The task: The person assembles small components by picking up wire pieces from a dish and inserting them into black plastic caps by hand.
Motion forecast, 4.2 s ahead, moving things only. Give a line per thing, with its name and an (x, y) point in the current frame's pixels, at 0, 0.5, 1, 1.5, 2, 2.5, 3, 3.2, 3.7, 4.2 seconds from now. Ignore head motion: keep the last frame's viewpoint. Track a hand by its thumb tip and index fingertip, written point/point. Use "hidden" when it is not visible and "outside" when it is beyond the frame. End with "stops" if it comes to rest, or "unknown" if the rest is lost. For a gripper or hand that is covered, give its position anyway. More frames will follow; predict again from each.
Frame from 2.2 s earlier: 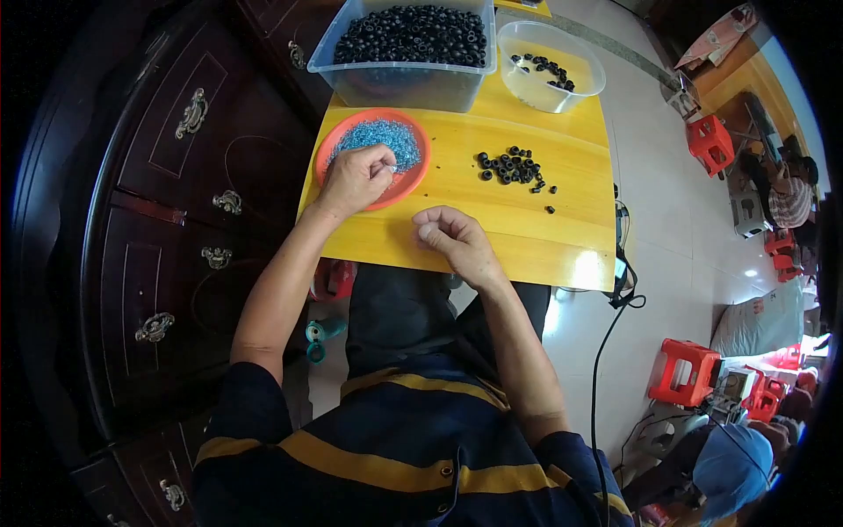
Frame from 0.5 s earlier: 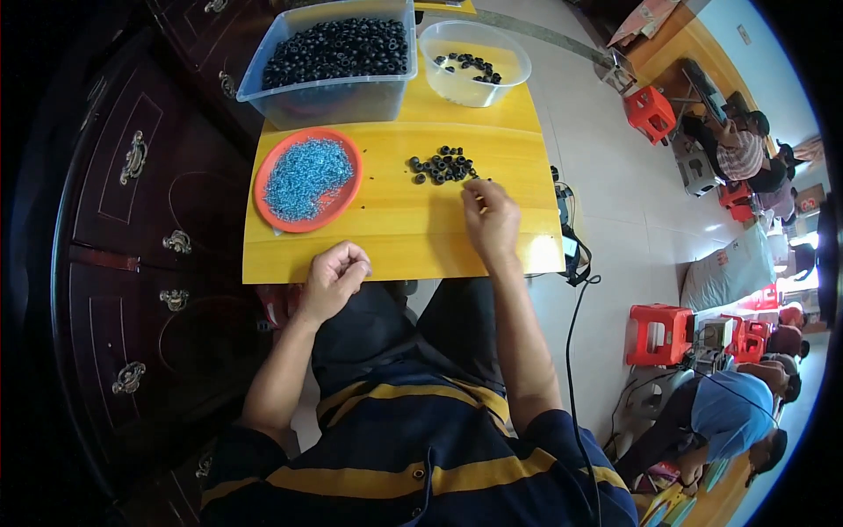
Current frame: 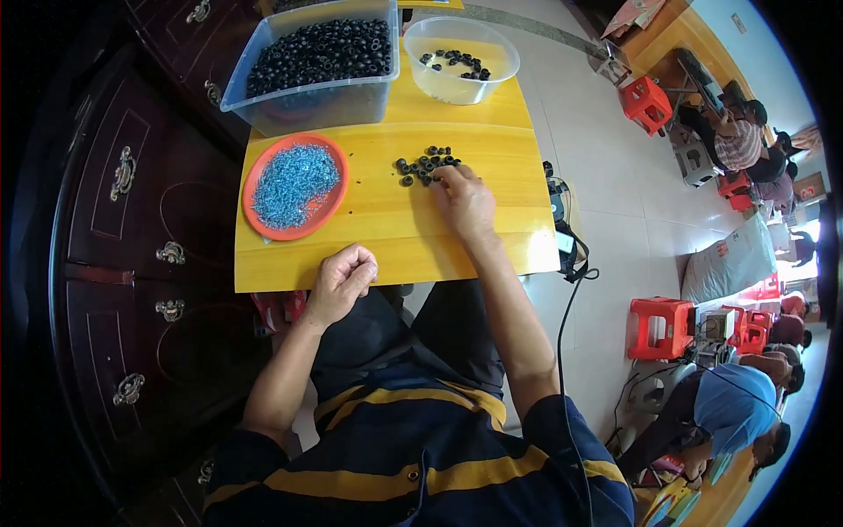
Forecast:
black plastic cap: hidden hidden hidden (445, 207) (448, 209) (449, 211) (447, 209) (446, 208) (465, 218) (459, 222)
left hand: (374, 266)/(373, 271) (370, 256)/(367, 264) (476, 260)/(475, 263) (495, 277)/(499, 276) (455, 280)/(459, 279) (425, 247)/(429, 244) (426, 243)/(430, 240) (422, 241)/(425, 236) (443, 221)/(445, 211) (450, 222)/(453, 214)
right hand: (436, 186)/(440, 175) (424, 197)/(438, 195) (446, 224)/(453, 214) (444, 222)/(446, 210) (452, 217)/(453, 206) (453, 218)/(453, 209) unknown

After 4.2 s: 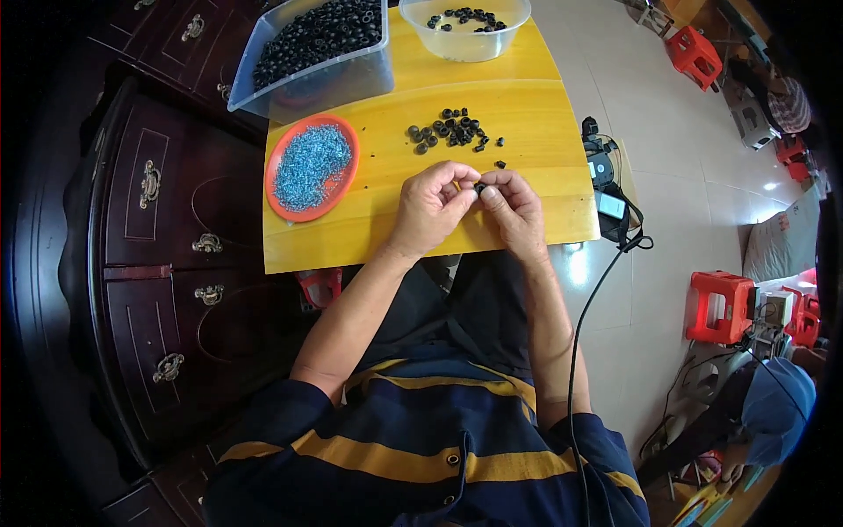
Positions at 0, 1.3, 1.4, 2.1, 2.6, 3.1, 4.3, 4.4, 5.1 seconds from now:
black plastic cap: (479, 188) (536, 172) (533, 171) (468, 181) (456, 185) (452, 189) (441, 207) stops
small black plastic insert: hidden (476, 151) (470, 152) (457, 192) (450, 187) hidden hidden hidden hidden
left hand: (468, 190)/(470, 180) (473, 155)/(473, 148) (467, 157)/(467, 152) (452, 197)/(456, 190) (443, 192)/(446, 185) (443, 197)/(437, 192) (444, 220)/(444, 204) stops
right hand: (487, 191)/(484, 180) (547, 178)/(540, 163) (546, 176)/(536, 161) (479, 181)/(472, 175) (469, 183)/(459, 177) (465, 187)/(455, 179) (452, 200)/(457, 200) stops

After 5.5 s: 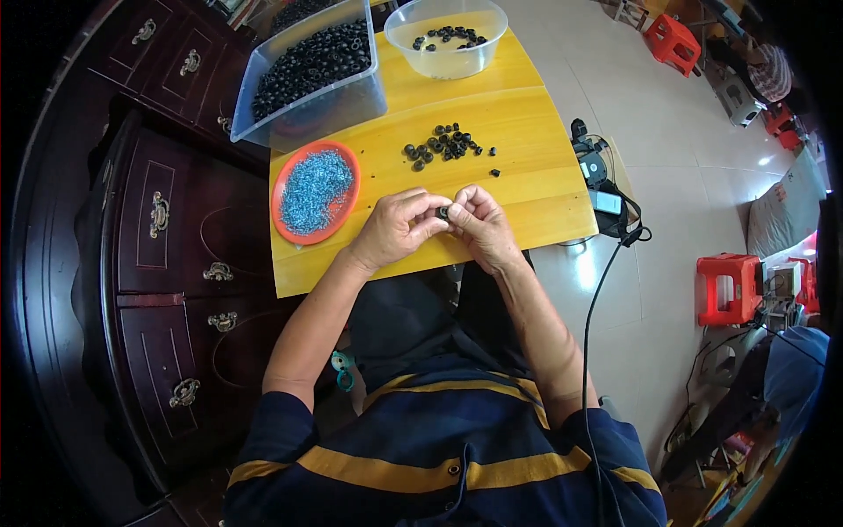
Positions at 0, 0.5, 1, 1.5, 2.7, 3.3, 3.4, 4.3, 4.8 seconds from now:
black plastic cap: (443, 212) (442, 213) (447, 215) (451, 218) (426, 221) hidden hidden hidden hidden
left hand: (443, 224)/(447, 209) (442, 221)/(444, 210) (445, 221)/(446, 208) (447, 223)/(448, 209) (419, 242)/(416, 217) (370, 307)/(373, 308) (356, 304)/(357, 301) (364, 329)/(369, 325) (329, 218)/(328, 218)
right hand: (451, 206)/(456, 208) (452, 209)/(457, 207) (462, 210)/(464, 209) (462, 217)/(467, 208) (431, 216)/(436, 208) (470, 79)/(471, 66) (498, 112)/(498, 102) (514, 162)/(514, 157) (514, 167)/(514, 161)

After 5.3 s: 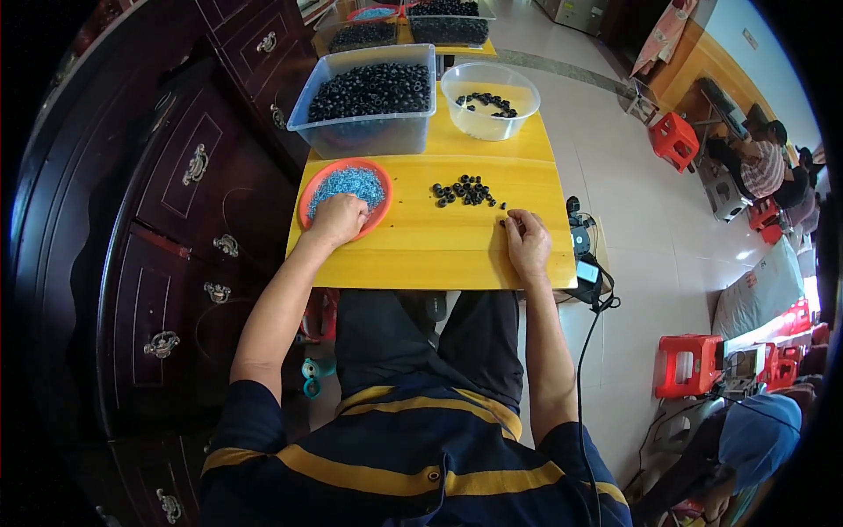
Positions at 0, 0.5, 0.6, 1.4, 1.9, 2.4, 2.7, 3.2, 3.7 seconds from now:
black plastic cap: hidden hidden hidden (450, 213) (430, 240) (437, 241) (441, 241) (448, 242) (464, 240)
small blue wire piece: hidden hidden hidden hidden (425, 237) (432, 238) (436, 238) (443, 239) (448, 236)
left hand: (361, 217)/(358, 219) (363, 217)/(362, 216) (364, 218)/(364, 216) (361, 210)/(361, 206) (417, 237)/(422, 231) (440, 247)/(447, 234) (438, 243)/(444, 229) (440, 241)/(442, 239) (441, 239)/(441, 238)
right hand: (512, 221)/(514, 216) (472, 205)/(469, 197) (460, 206)/(456, 198) (451, 217)/(455, 214) (440, 233)/(431, 239) (445, 239)/(439, 250) (446, 237)/(441, 247) (454, 233)/(448, 246) (471, 229)/(460, 237)

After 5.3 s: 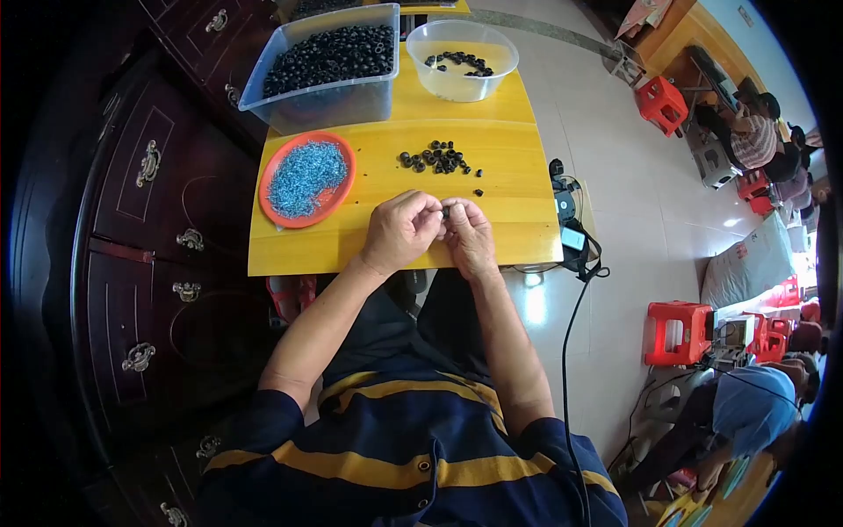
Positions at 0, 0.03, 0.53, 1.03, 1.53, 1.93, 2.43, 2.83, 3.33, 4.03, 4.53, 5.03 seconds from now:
black plastic cap: (445, 211) (446, 211) (451, 229) (496, 216) (474, 202) (446, 203) (439, 206) (440, 204) (442, 208) stops
small black plastic insert: (478, 192) (478, 192) (478, 192) (460, 195) (442, 198) (426, 201) (426, 196) (435, 201) hidden hidden hidden hidden
left hand: (435, 212)/(436, 210) (436, 212)/(436, 210) (446, 229)/(445, 226) (476, 200)/(478, 191) (436, 206)/(439, 202) (425, 204)/(424, 198) (422, 197)/(422, 191) (431, 205)/(432, 198) (431, 208)/(432, 205) (435, 222)/(442, 209) (437, 232)/(454, 206) (439, 226)/(453, 202)
right hand: (456, 205)/(445, 202) (455, 205)/(443, 203) (457, 226)/(446, 222) (509, 215)/(497, 210) (487, 199)/(476, 195) (457, 201)/(448, 196) (446, 204)/(440, 199) (449, 205)/(443, 198) (447, 209)/(444, 202) (453, 208)/(441, 210) (457, 206)/(436, 208) (459, 207)/(447, 194)

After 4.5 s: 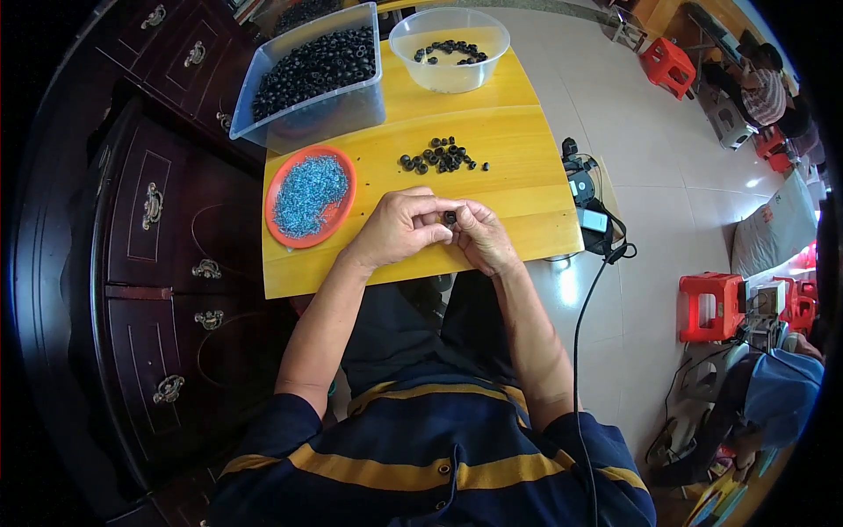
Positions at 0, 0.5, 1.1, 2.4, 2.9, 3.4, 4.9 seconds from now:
black plastic cap: (449, 217) (449, 214) (442, 218) hidden hidden (417, 171) hidden
left hand: (447, 236)/(461, 208) (449, 230)/(460, 203) (444, 231)/(448, 209) (443, 220)/(442, 209) (431, 227)/(428, 217) (418, 180)/(423, 171) (328, 214)/(327, 213)
right hand: (465, 207)/(444, 211) (467, 207)/(453, 195) (452, 211)/(448, 201) (449, 210)/(454, 199) (433, 214)/(444, 208) (476, 203)/(477, 205) (485, 166)/(485, 159)

